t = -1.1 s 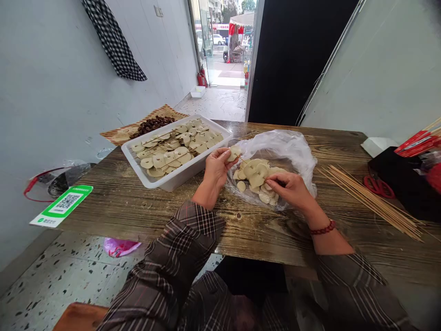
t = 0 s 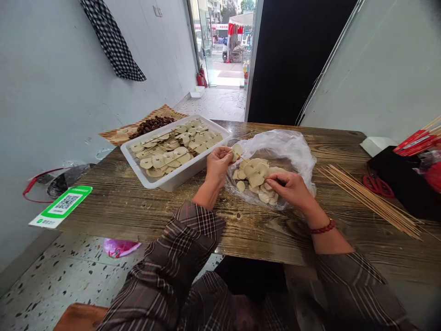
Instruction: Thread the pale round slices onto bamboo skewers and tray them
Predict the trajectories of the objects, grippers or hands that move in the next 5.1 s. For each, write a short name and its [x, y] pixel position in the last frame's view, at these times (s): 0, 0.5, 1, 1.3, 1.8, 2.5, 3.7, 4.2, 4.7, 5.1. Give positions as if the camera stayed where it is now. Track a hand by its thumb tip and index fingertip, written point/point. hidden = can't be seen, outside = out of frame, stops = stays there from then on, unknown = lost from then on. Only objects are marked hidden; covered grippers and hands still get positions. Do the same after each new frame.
bamboo skewer with pale slices: [256, 170] [256, 168] [253, 168] [255, 166] [265, 155] [275, 147] [260, 165] [259, 166] [264, 161] [266, 160]
pale round slice: [236, 152] [243, 154] [238, 153] [243, 154] [254, 142] [265, 135] [245, 157] [244, 159] [250, 151] [251, 149]
left hand: [236, 152]/[231, 152] [242, 153]/[238, 153] [242, 150]/[243, 151] [246, 154]/[246, 155] [253, 158]/[252, 161] [254, 179]/[255, 172] [235, 152]/[232, 149] [232, 150]/[232, 146] [245, 173]/[246, 174] [246, 172]/[246, 174]
right hand: [267, 180]/[265, 185] [267, 179]/[264, 182] [265, 181]/[261, 183] [266, 180]/[263, 184] [276, 170]/[271, 171] [283, 164]/[277, 165] [273, 179]/[269, 181] [274, 179]/[270, 181] [277, 175]/[272, 175] [279, 173]/[274, 175]

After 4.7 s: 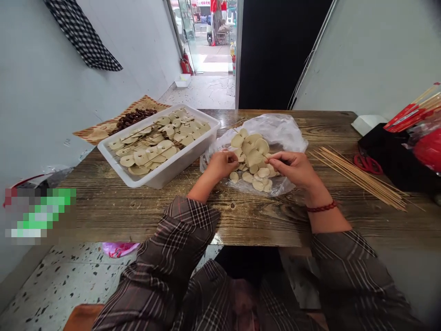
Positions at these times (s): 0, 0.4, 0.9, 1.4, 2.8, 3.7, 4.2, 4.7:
bamboo skewer with pale slices: [254, 149] [256, 148] [255, 148] [255, 149] [257, 152] [252, 161] stops
pale round slice: [238, 140] [240, 138] [238, 139] [238, 140] [239, 145] [235, 155] stops
left hand: [236, 164]/[237, 165] [237, 162]/[237, 165] [236, 164]/[237, 167] [236, 160]/[236, 163] [225, 141]/[221, 145] [220, 141]/[219, 141] [223, 141]/[221, 142] [226, 144]/[224, 144]
right hand: [268, 162]/[264, 163] [269, 161]/[265, 163] [268, 162]/[264, 164] [269, 162]/[264, 164] [272, 165]/[267, 166] [267, 171]/[265, 173] stops

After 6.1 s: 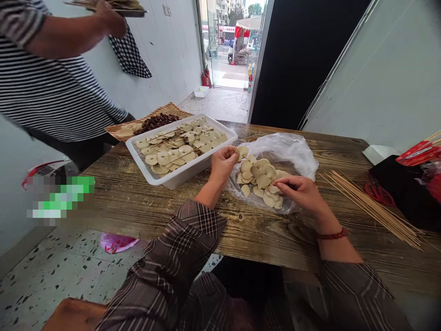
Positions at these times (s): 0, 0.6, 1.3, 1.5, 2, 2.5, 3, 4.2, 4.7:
bamboo skewer with pale slices: [263, 172] [262, 171] [257, 175] [258, 170] [257, 169] [258, 169] [256, 170] stops
pale round slice: [242, 153] [244, 154] [242, 164] [243, 157] stops
left hand: [242, 153]/[239, 153] [243, 152]/[239, 147] [246, 155]/[240, 154] [241, 148]/[242, 152] [248, 153]/[248, 151] [248, 154]/[247, 152] [250, 155]/[249, 154] [259, 167]/[256, 163] [255, 167]/[254, 165]
right hand: [277, 186]/[272, 186] [275, 184]/[270, 185] [271, 187]/[267, 189] [273, 185]/[268, 187] [271, 185]/[267, 186] [272, 184]/[269, 185] [271, 184]/[268, 186] [270, 184]/[265, 185] [267, 186]/[265, 185]

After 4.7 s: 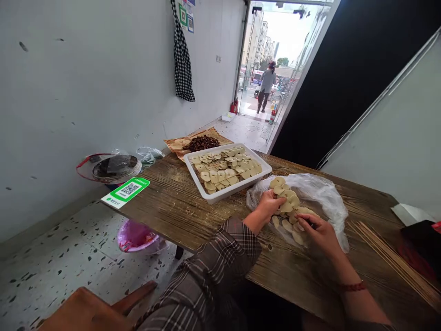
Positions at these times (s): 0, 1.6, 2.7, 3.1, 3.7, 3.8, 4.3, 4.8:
bamboo skewer with pale slices: [287, 199] [214, 159] hidden hidden hidden hidden hidden hidden
right hand: [298, 219]/[294, 218] [224, 155]/[218, 155] unknown

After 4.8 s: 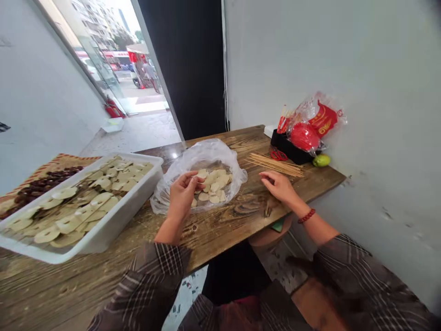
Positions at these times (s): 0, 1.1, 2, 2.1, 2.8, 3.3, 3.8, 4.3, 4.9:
thin bamboo skewer: hidden hidden [253, 166] [253, 166] [235, 144] [219, 159] [205, 170] [201, 181] [199, 182]
left hand: [200, 177]/[199, 174] [189, 181]/[189, 182] [200, 185]/[202, 184] [203, 185]/[203, 184] [204, 188]/[203, 173] [205, 187]/[209, 183] [188, 183]/[188, 184] [185, 179]/[182, 178] [186, 179]/[182, 177]
right hand: [264, 180]/[259, 176] [256, 167]/[257, 168] [251, 165]/[251, 166] [251, 163]/[251, 164] [236, 145]/[232, 145] [221, 159]/[217, 161] [214, 168]/[209, 169] [206, 183]/[202, 186] [206, 186]/[200, 187]

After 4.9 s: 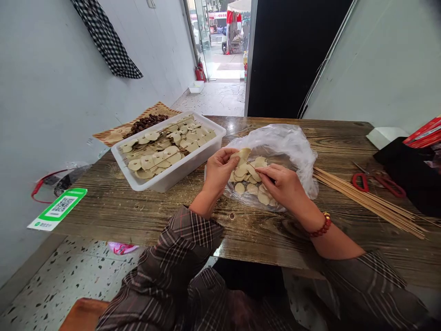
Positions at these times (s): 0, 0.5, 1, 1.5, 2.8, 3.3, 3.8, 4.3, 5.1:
thin bamboo skewer: [254, 167] [253, 168] [253, 168] [253, 167] [255, 170] [253, 171] [254, 169] [248, 165] [263, 167]
pale round slice: [243, 155] [242, 156] [240, 158] [242, 158] [245, 161] [243, 161] [244, 158] [233, 152] [257, 162]
left hand: [241, 158]/[238, 154] [242, 160]/[239, 153] [241, 163]/[240, 151] [247, 165]/[242, 152] [245, 164]/[244, 155] [242, 166]/[244, 155] [247, 160]/[246, 158] [239, 153]/[236, 159] [263, 166]/[260, 171]
right hand: [260, 175]/[252, 173] [260, 175]/[253, 172] [259, 176]/[253, 173] [260, 175]/[253, 173] [261, 175]/[254, 174] [259, 175]/[252, 174] [258, 171]/[252, 172] [258, 173]/[253, 174] [263, 169]/[260, 175]

